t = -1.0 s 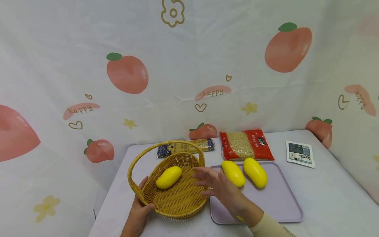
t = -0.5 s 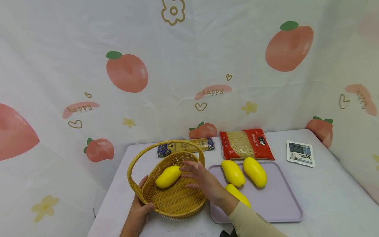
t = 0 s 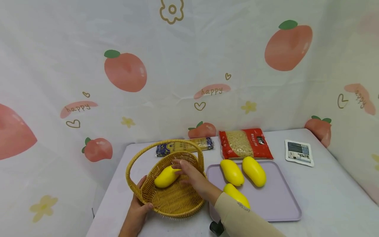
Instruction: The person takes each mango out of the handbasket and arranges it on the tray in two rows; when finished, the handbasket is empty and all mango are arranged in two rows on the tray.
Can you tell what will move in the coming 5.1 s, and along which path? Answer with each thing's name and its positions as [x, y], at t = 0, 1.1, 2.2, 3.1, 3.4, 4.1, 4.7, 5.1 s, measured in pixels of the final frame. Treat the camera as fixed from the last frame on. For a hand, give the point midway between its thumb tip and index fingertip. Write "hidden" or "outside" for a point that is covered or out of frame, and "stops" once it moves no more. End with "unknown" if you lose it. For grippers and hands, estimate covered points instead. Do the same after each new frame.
yellow mango: [167, 176] [166, 177] [166, 185] [177, 187] [189, 189] [221, 191] [243, 189] [261, 190]
right hand: [175, 162] [162, 185] [166, 186] [173, 189] [185, 191] [218, 193] [241, 189] [259, 191]

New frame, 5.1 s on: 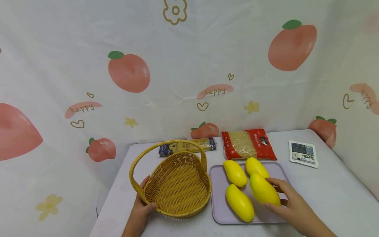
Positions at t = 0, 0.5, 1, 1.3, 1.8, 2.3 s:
yellow mango: [264, 191] [267, 198] [266, 202] stops
right hand: [263, 192] [265, 201] stops

